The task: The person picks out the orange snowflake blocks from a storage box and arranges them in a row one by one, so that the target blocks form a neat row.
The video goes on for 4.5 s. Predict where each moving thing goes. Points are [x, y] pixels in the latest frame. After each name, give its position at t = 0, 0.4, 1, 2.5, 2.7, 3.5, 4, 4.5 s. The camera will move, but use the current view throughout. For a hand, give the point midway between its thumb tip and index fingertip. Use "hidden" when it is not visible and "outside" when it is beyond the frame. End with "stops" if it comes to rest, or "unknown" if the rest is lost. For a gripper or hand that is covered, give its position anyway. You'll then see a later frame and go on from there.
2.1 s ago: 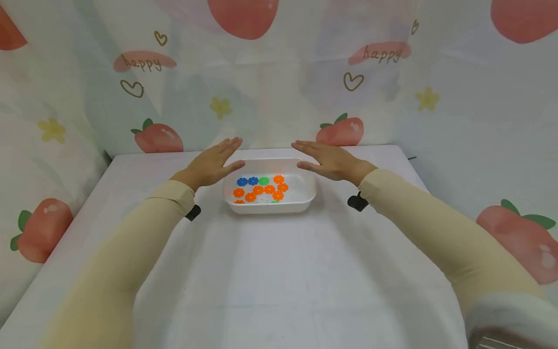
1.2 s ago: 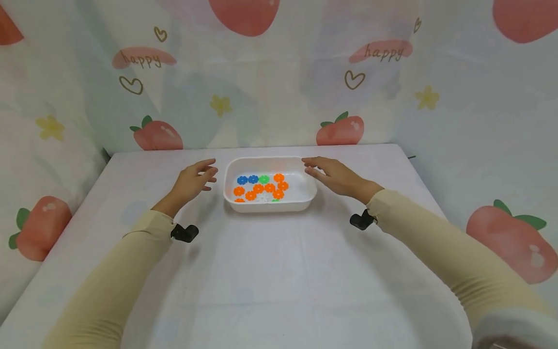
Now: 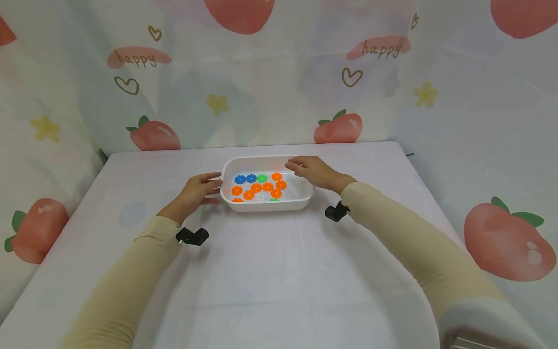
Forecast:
right hand: [296, 165] [292, 169] [292, 174] [290, 181] stops

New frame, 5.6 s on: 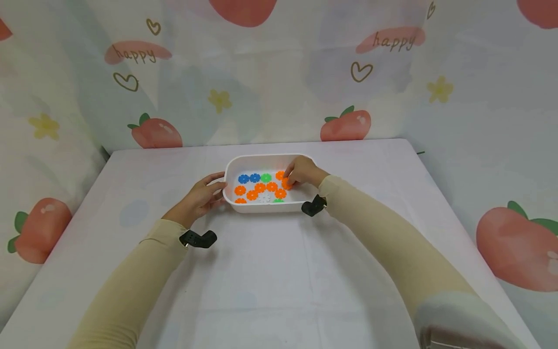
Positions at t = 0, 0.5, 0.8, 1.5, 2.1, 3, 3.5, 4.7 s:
orange snowflake block: [287, 183] [289, 181] [292, 179] [303, 169] [318, 162] [328, 169] [331, 175] [331, 178]
right hand: [297, 181] [300, 178] [302, 176] [313, 166] [328, 158] [338, 165] stops

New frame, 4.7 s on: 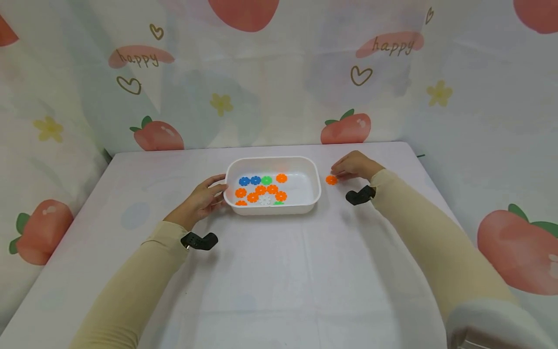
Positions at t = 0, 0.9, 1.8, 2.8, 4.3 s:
right hand: [341, 171] [308, 159] [294, 173] [292, 177] [295, 178]

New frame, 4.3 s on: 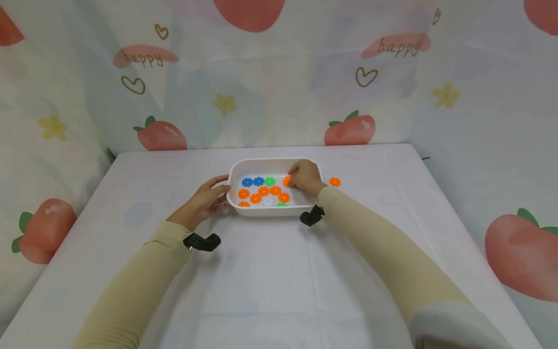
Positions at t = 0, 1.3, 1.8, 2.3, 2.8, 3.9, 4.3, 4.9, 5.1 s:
orange snowflake block: [288, 181] [296, 183] [299, 181] [307, 179] [316, 177] [335, 178] [339, 178] [343, 182] [343, 182]
right hand: [299, 180] [306, 181] [310, 179] [319, 176] [327, 175] [345, 175] [349, 174] [353, 178] [354, 179]

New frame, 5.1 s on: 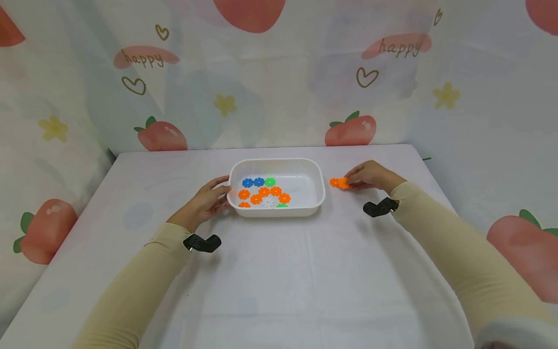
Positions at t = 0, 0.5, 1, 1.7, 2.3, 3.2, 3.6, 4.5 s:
right hand: [355, 179] [355, 180] [356, 180] [357, 178] [345, 164] [311, 179] [304, 183] [295, 194]

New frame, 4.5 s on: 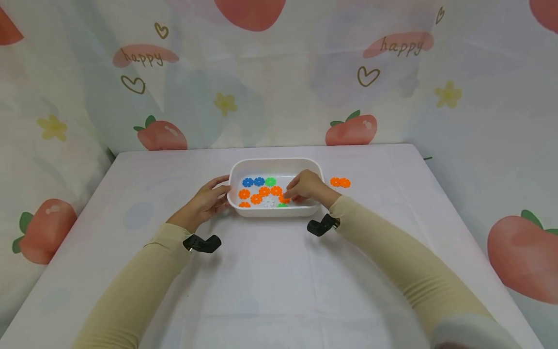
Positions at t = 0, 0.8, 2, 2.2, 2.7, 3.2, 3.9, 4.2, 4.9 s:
orange snowflake block: [284, 199] [284, 197] [285, 197] [285, 197] [287, 196] [288, 196] [296, 192] [301, 187] [311, 179]
right hand: [295, 193] [295, 198] [296, 196] [297, 195] [299, 194] [299, 193] [308, 190] [312, 186] [322, 176]

